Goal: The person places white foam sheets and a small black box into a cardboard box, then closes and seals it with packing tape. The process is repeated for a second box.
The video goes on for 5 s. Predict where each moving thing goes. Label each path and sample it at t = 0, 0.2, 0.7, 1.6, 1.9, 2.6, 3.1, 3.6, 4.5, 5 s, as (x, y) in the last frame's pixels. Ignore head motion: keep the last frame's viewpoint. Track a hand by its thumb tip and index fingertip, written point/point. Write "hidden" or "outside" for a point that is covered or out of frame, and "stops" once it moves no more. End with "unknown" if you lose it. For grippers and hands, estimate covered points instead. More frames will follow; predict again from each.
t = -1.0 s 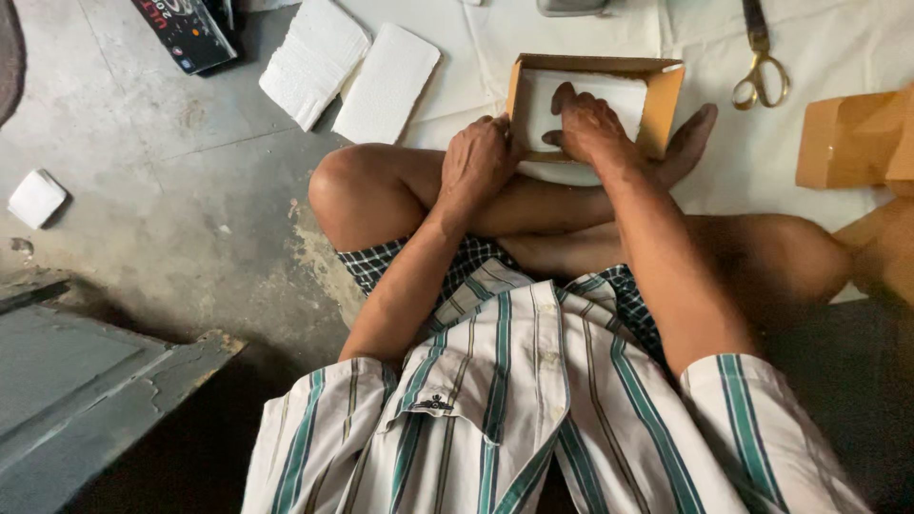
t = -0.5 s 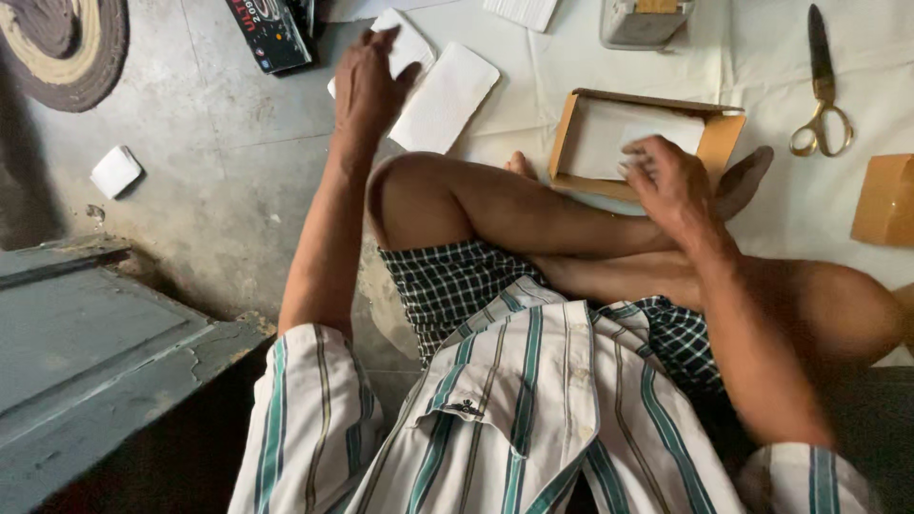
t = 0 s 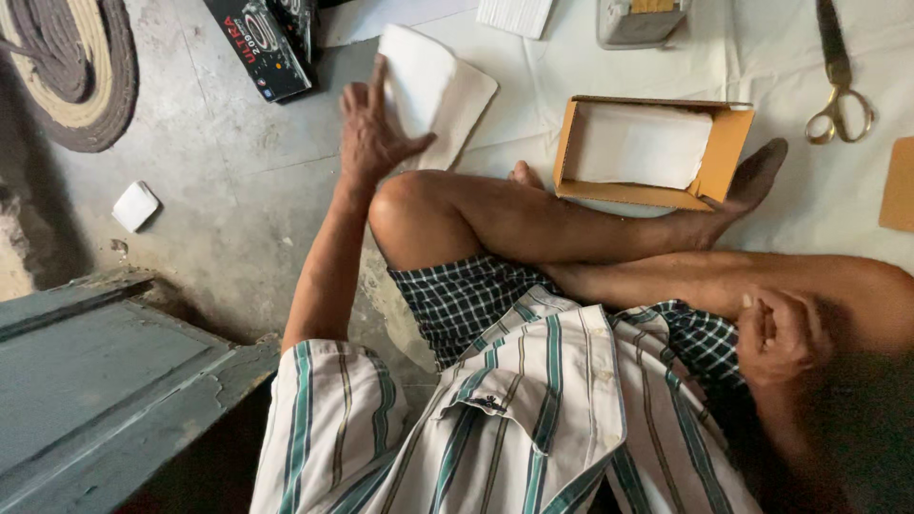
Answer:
white foam sheets: (426, 89) (463, 124) (569, 69) outside (553, 7) (462, 52) stops
open brown cardboard box: (648, 153) (648, 153) (648, 153) (648, 153) (648, 153) (648, 153) (637, 155) (635, 152) (620, 141) (620, 141)
left hand: (426, 145)/(375, 66) (440, 155)/(424, 103) (514, 92)/(572, 95) (533, 9)/outside (530, 33)/outside (574, 98)/(565, 71) (580, 115)/(581, 107) (584, 112)/(572, 107) outside/(486, 7) outside
right hand: (754, 294)/(759, 286) (736, 292)/(742, 289) (740, 267)/(758, 250) (625, 159)/(629, 143) (675, 245)/(671, 231) (718, 230)/(719, 215) (710, 174)/(730, 156) (713, 165)/(721, 147) (670, 145)/(729, 88) (681, 107)/(724, 72)

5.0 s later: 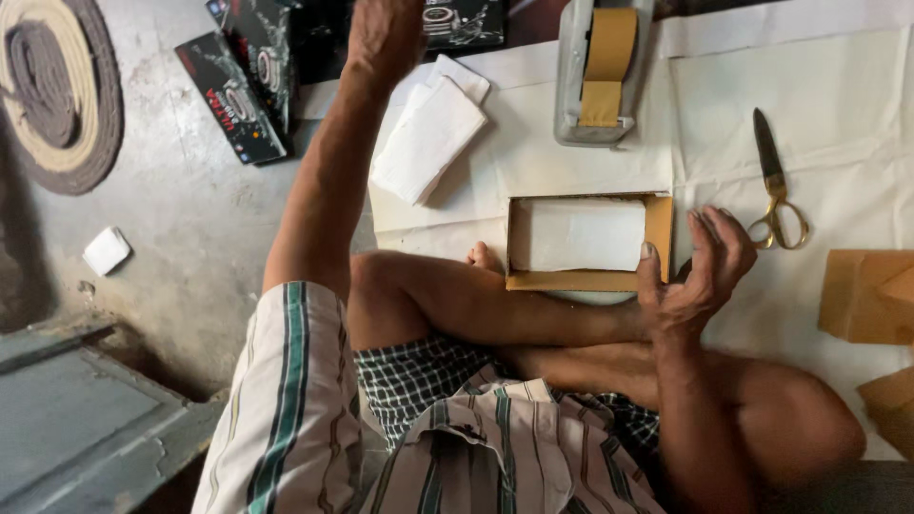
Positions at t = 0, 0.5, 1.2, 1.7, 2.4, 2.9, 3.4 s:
open brown cardboard box: (588, 243) (588, 243) (570, 240) (579, 226) (573, 226) (573, 223) (578, 230)
small black printed box: (454, 23) (513, 93) (636, 241) (608, 233) (574, 228) (570, 220) (580, 243)
right hand: (645, 243)/(689, 215) (659, 247)/(697, 219) (658, 233)/(659, 220) (655, 247)/(650, 223) (653, 256)/(650, 228) (648, 260)/(661, 215) (709, 305)/(703, 274)

